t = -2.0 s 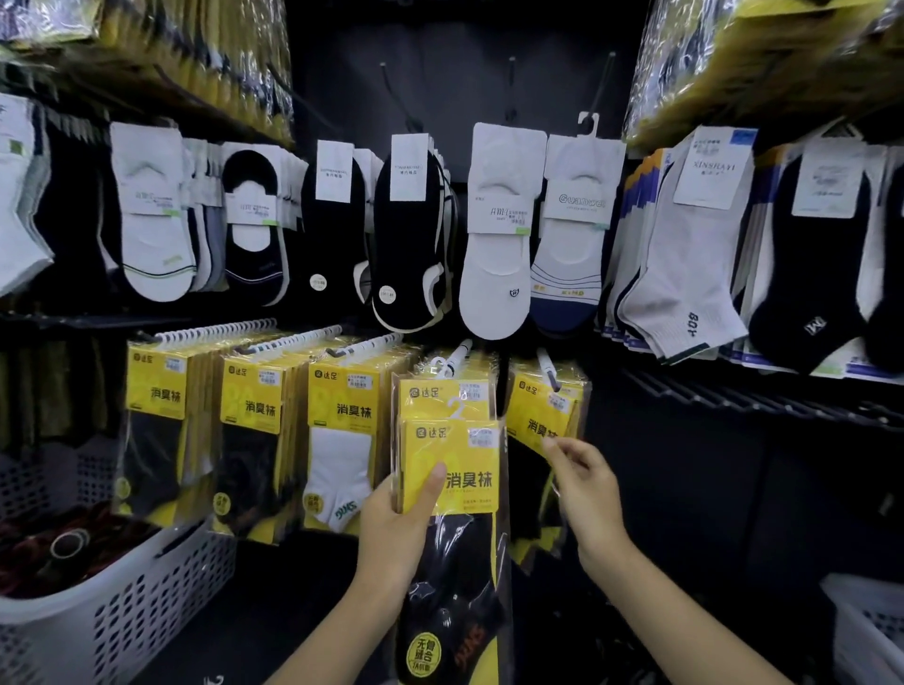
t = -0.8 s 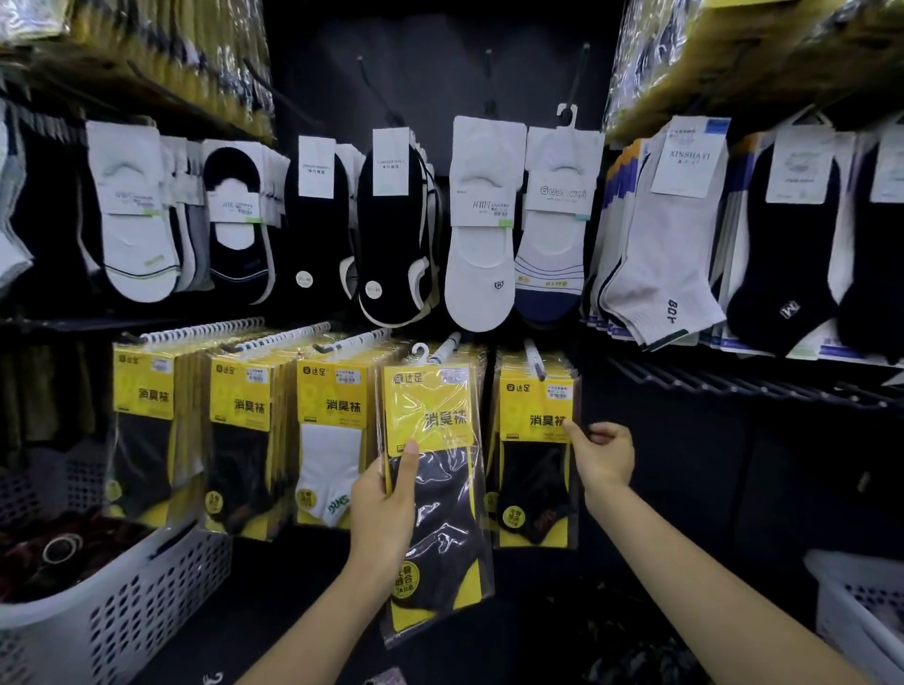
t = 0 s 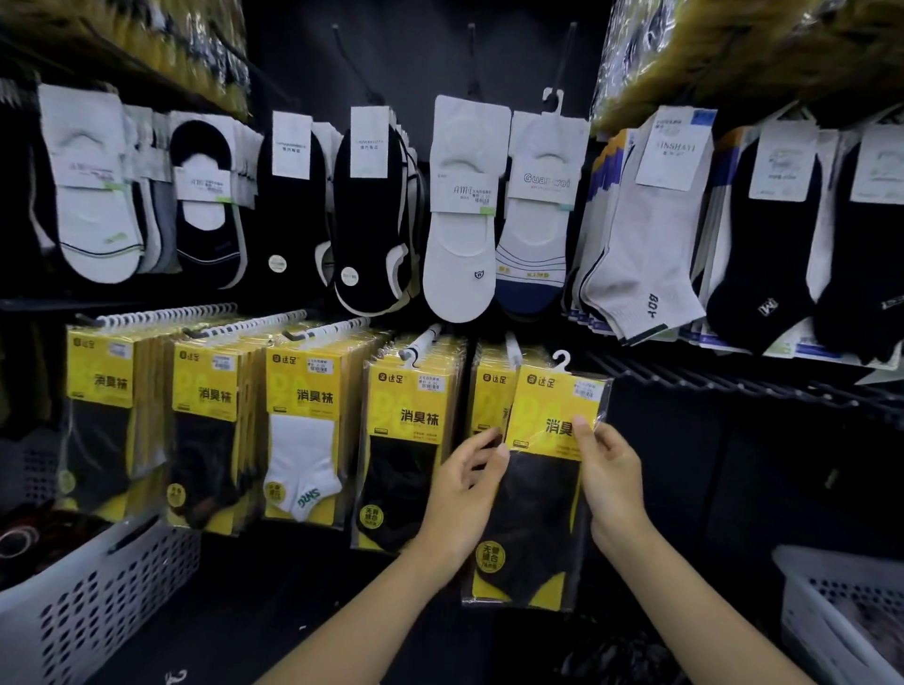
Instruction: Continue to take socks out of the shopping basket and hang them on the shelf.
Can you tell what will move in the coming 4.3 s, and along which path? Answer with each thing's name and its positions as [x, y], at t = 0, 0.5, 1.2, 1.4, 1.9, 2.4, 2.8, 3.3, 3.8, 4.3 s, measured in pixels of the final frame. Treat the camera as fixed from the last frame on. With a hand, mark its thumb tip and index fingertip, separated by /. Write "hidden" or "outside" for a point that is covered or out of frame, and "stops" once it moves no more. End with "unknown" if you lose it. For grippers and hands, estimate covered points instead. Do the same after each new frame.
yellow pack of dark grey socks: [537, 487] [518, 491] [467, 527] [467, 527] [467, 527] [467, 527] [467, 527] [467, 527] hidden hidden
left hand: [509, 445]/[505, 423] [498, 433]/[469, 405] outside outside outside outside outside outside outside outside
right hand: [576, 415]/[562, 423] [539, 412]/[531, 424] outside outside outside outside outside outside outside outside

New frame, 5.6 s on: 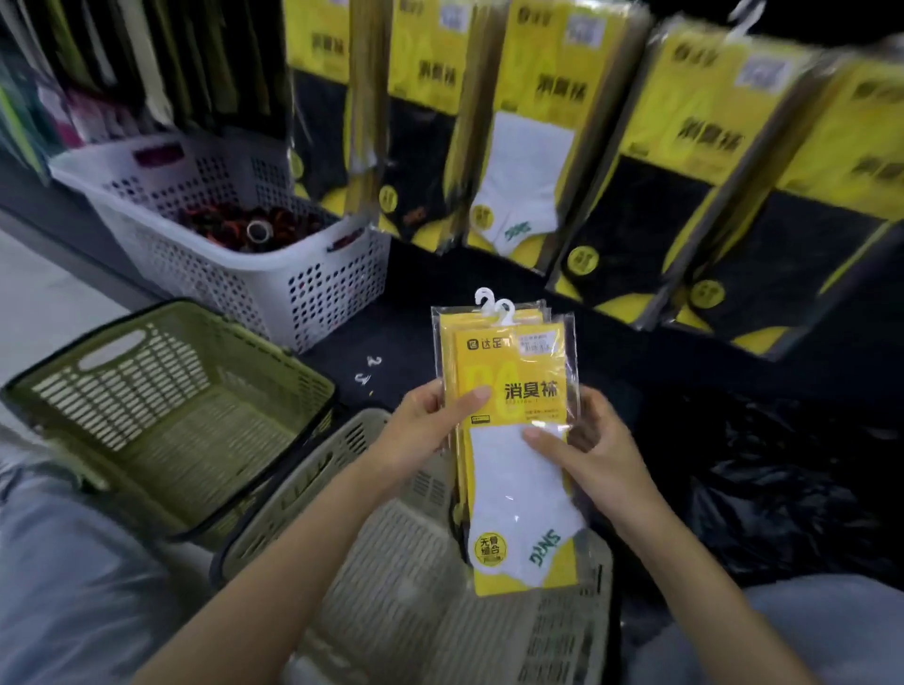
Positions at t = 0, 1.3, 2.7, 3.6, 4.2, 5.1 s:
yellow pack of black socks with red logo: [452, 424] [682, 216] [849, 268] outside hidden hidden
yellow pack of white socks: [517, 459] [821, 241] [815, 226] hidden hidden hidden
yellow pack of black socks with red logo: hidden hidden hidden [707, 234] [677, 239] [864, 274]
left hand: [489, 392]/[490, 393] [715, 26]/[665, 65] [706, 61]/[701, 107] [750, 75]/[730, 131] [706, 71]/[693, 112] outside
right hand: [525, 428]/[543, 392] outside outside outside outside outside

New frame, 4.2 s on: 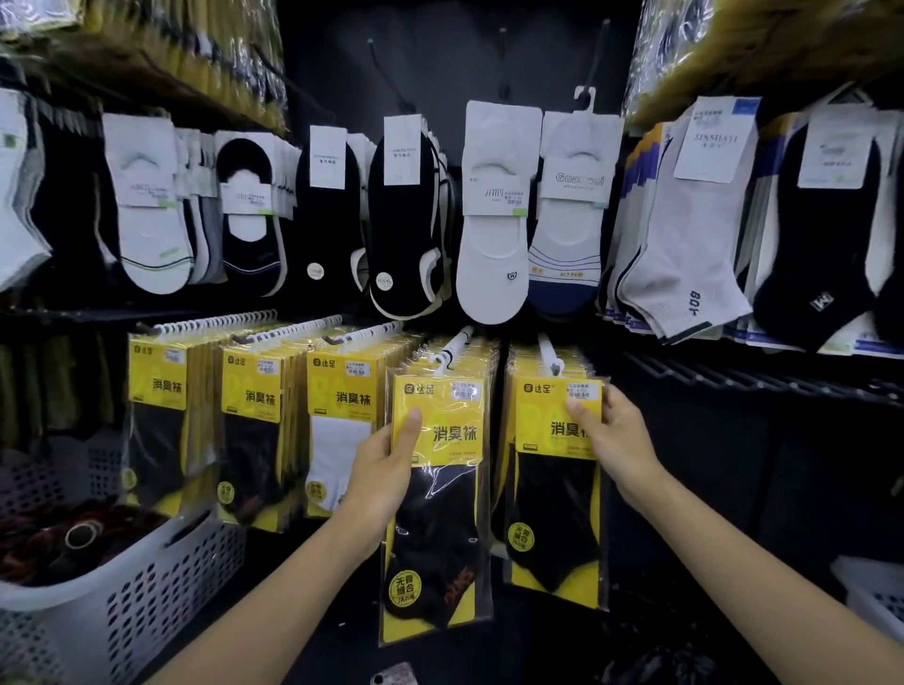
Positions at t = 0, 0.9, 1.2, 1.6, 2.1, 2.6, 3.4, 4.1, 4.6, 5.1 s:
yellow pack of black socks with red logo: [438, 506] [555, 505] [566, 497] [559, 482] [544, 482] [551, 476] stops
left hand: [417, 405]/[419, 425] [524, 419]/[532, 413] [525, 429]/[516, 410] [525, 424]/[491, 395] [529, 419]/[502, 389] [531, 423]/[508, 386] [425, 407]/[409, 377] [351, 386]/[351, 359] [332, 378]/[318, 359] [322, 376]/[315, 350]
right hand: [568, 397]/[568, 382] [593, 420]/[583, 417] [585, 408]/[578, 405] [578, 412]/[603, 401] [573, 421]/[583, 390] [580, 423]/[614, 388] [472, 400]/[493, 381] [448, 391]/[492, 354] [354, 378]/[394, 359] [359, 369]/[393, 350]

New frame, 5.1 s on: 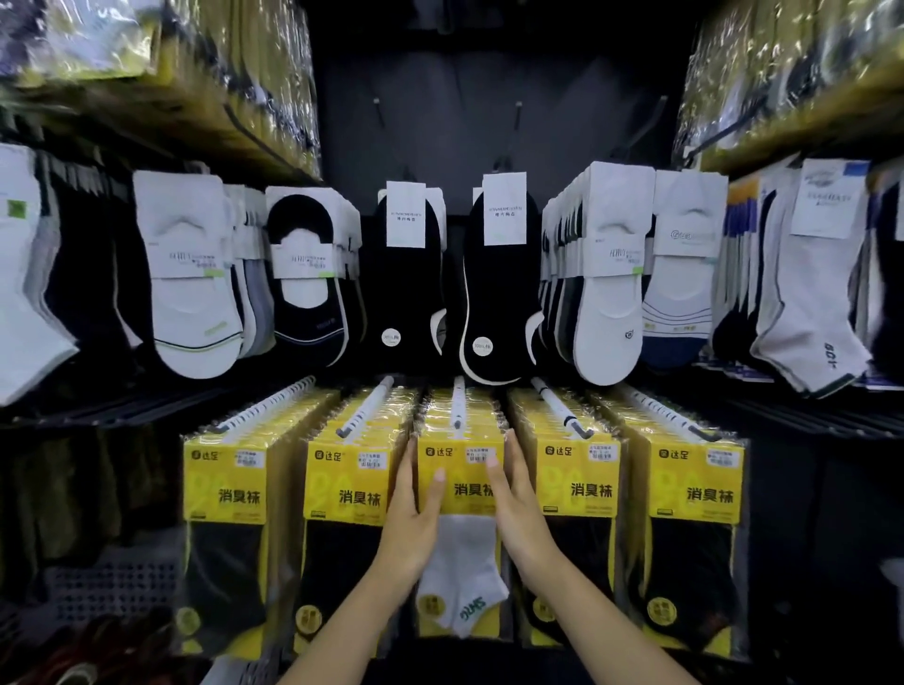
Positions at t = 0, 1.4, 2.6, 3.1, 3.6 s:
left hand: [445, 465]/[415, 431] [342, 487]/[319, 451] [195, 521]/[168, 473] [207, 509]/[176, 470] [232, 499]/[210, 459]
right hand: [487, 452]/[506, 422] [378, 473]/[406, 451] [328, 508]/[343, 450] [236, 515]/[282, 459] [269, 482]/[299, 447]

